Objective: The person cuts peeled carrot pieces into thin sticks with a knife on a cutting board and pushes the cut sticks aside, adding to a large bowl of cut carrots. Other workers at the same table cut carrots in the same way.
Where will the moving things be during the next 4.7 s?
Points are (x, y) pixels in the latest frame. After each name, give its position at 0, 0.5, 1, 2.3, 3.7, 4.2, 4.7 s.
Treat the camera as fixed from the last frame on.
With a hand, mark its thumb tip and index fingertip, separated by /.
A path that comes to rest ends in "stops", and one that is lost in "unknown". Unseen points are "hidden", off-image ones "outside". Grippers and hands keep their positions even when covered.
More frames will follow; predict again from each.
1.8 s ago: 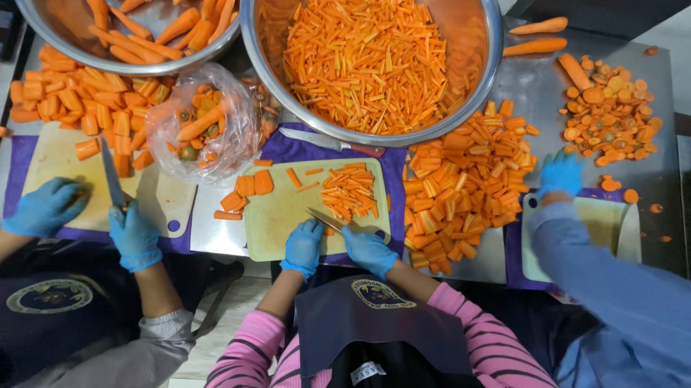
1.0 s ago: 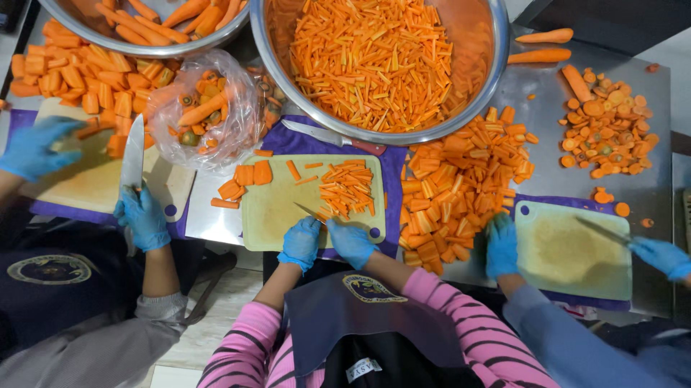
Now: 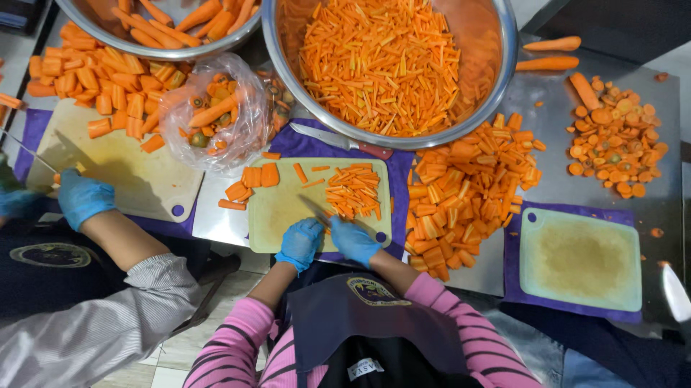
small steel-handled knife: (320, 212) (335, 220) (333, 215) (333, 222) (333, 226) (329, 220) (327, 228)
carrot slab: (270, 175) (275, 178) (332, 228) (334, 227) hidden hidden hidden
left hand: (318, 230)/(322, 222) (279, 189)/(272, 162) (329, 238)/(326, 220) (328, 235)/(332, 227) (327, 239)/(333, 228) (329, 239)/(332, 230) (332, 239)/(332, 235)
right hand: (334, 230)/(337, 226) (351, 234)/(353, 229) (349, 235)/(351, 229) (350, 241)/(347, 232) (351, 245)/(346, 234) (344, 237)/(344, 231) (346, 246)/(342, 236)

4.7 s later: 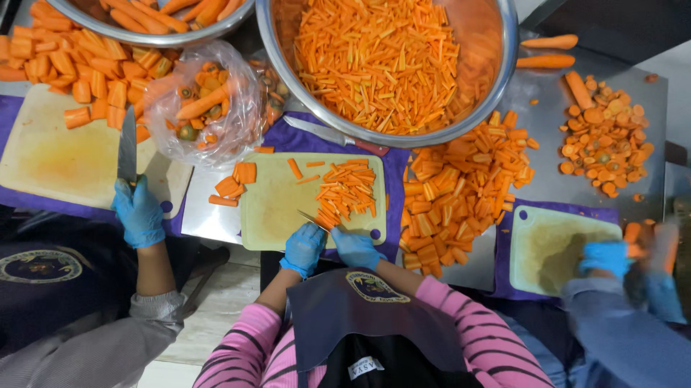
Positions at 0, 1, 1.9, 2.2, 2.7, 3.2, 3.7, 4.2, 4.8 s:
small steel-handled knife: (320, 223) (335, 211) (327, 216) (323, 209) (322, 218) (316, 215) (329, 215) stops
carrot slab: (227, 186) (288, 204) hidden hidden hidden hidden hidden hidden hidden
carrot slab: (245, 172) (245, 172) (245, 172) (245, 172) (245, 172) (245, 172) (252, 174) (312, 218) hidden
left hand: (325, 234)/(325, 230) (290, 210)/(285, 190) (319, 234)/(325, 223) (319, 231)/(324, 222) (322, 232)/(326, 223) (321, 231)/(325, 223) (250, 183)/(252, 159) (314, 225)/(305, 207) (316, 231)/(320, 219)
right hand: (339, 241)/(335, 231) (348, 223)/(351, 218) (342, 226)/(341, 223) (338, 226)/(337, 224) (337, 233)/(334, 225) (336, 231)/(334, 225) (347, 230)/(347, 224) (341, 227)/(343, 223) (344, 235)/(340, 226)

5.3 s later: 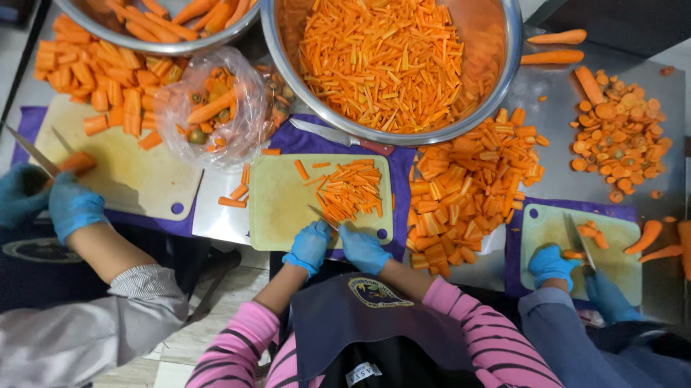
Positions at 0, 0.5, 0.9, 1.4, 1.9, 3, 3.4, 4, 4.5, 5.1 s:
small steel-handled knife: (328, 221) (322, 217) (322, 217) (326, 216) (334, 214) (330, 222) (333, 228) (335, 220) (328, 217) (347, 207)
narrow carrot slice: (232, 203) (232, 203) (232, 203) (275, 212) (313, 220) (329, 226) hidden hidden hidden hidden
left hand: (328, 231)/(327, 225) (322, 238)/(327, 230) (321, 237)/(326, 227) (242, 209)/(239, 192) (297, 223)/(303, 212) (322, 233)/(326, 224) (326, 238)/(330, 227) (326, 228)/(330, 217) (327, 232)/(330, 220) (326, 223)/(327, 211)
right hand: (342, 235)/(339, 223) (338, 236)/(339, 233) (340, 240)/(339, 234) (339, 232)/(341, 227) (347, 225)/(348, 213) (346, 238)/(344, 232) (349, 248)/(346, 239) (355, 238)/(355, 233) (349, 234)/(347, 226) (362, 228)/(365, 221)

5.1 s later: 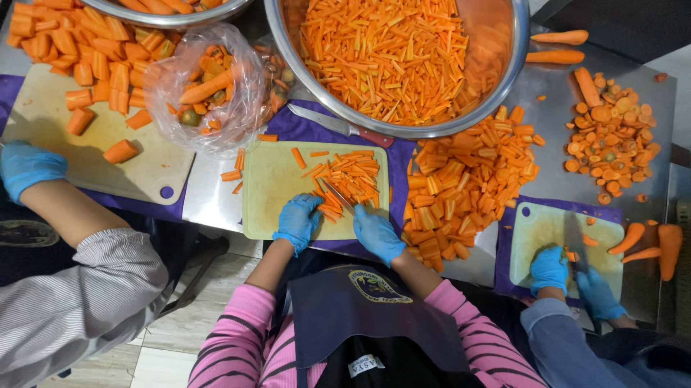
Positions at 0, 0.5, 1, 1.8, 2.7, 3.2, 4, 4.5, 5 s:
small steel-handled knife: (341, 198) (332, 202) (335, 218) (323, 216) (323, 208) (329, 204) (310, 203) (315, 208) (317, 211)
narrow carrot slice: (231, 176) (231, 176) (231, 176) (231, 176) (278, 200) (301, 211) hidden hidden hidden
left hand: (319, 213)/(321, 201) (289, 216)/(293, 208) (265, 211)/(262, 203) (309, 226)/(310, 220) (245, 193)/(242, 175) (293, 213)/(296, 201) (310, 218)/(314, 208) (311, 219)/(315, 208) (251, 171)/(242, 161)
right hand: (355, 220)/(359, 213) (346, 219)/(348, 211) (354, 232)/(355, 226) (347, 234)/(345, 222) (336, 225)/(339, 219) (345, 219)/(348, 215) (333, 223)/(333, 218) stops

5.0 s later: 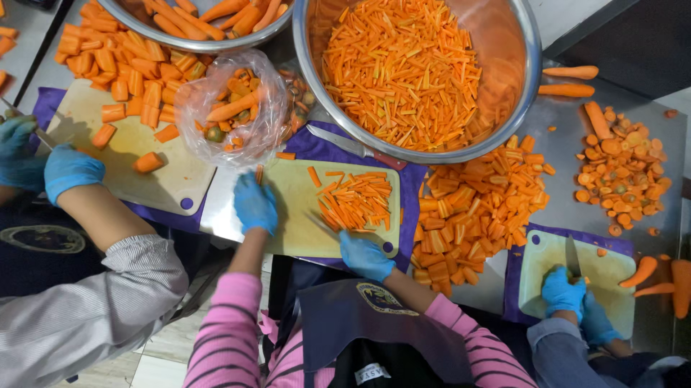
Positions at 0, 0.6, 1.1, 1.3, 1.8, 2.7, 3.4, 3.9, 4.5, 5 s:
small steel-handled knife: (327, 227) (340, 217) (336, 225) (335, 225) (326, 222) (330, 233) (334, 226) (329, 227) (329, 235) (341, 220)
narrow carrot slice: (259, 175) (299, 206) (329, 230) (329, 230) hidden hidden hidden hidden hidden hidden
short carrot slice: (285, 155) (285, 155) (285, 155) (285, 155) (285, 155) (285, 155) (285, 155) (285, 155) (308, 199) (327, 236)
left hand: (266, 186)/(257, 175) (301, 226)/(304, 212) (320, 231)/(324, 224) (320, 232)/(323, 225) (321, 235)/(325, 226) (306, 180)/(318, 170) (321, 238)/(325, 229) (322, 243)/(328, 231) (288, 155)/(291, 148) (321, 246)/(325, 238)

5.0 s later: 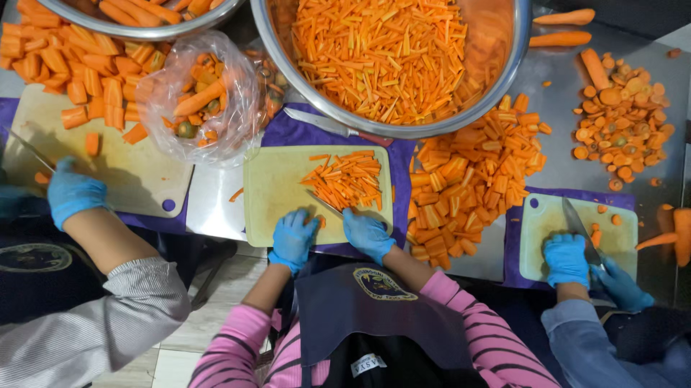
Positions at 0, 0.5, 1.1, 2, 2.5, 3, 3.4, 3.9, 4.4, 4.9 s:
small steel-handled knife: (329, 207) (323, 212) (316, 204) (429, 167) stops
bunch of carrot sticks: (347, 180) (347, 180) (347, 180) (333, 180) (330, 183) (364, 103) hidden hidden hidden hidden
small bunch of carrot sticks: hidden hidden hidden hidden hidden (343, 197) (340, 193) (331, 200) (326, 175) hidden
left hand: (316, 231)/(320, 223) (322, 220)/(322, 212) (314, 224)/(316, 214) (323, 203)/(294, 172) (322, 173)/(319, 160) (141, 177)/(139, 185) (239, 156)/(229, 151) (310, 197)/(314, 184) (171, 168)/(164, 168) (346, 100)/(331, 69)
right hand: (346, 222)/(348, 216) (342, 230)/(341, 222) (326, 221)/(329, 220) (354, 175)/(358, 158) (330, 176)/(325, 164) (375, 86)/(369, 57) (358, 192)/(355, 177) (322, 232)/(320, 189) (320, 193)/(318, 179) (417, 107)/(428, 77)

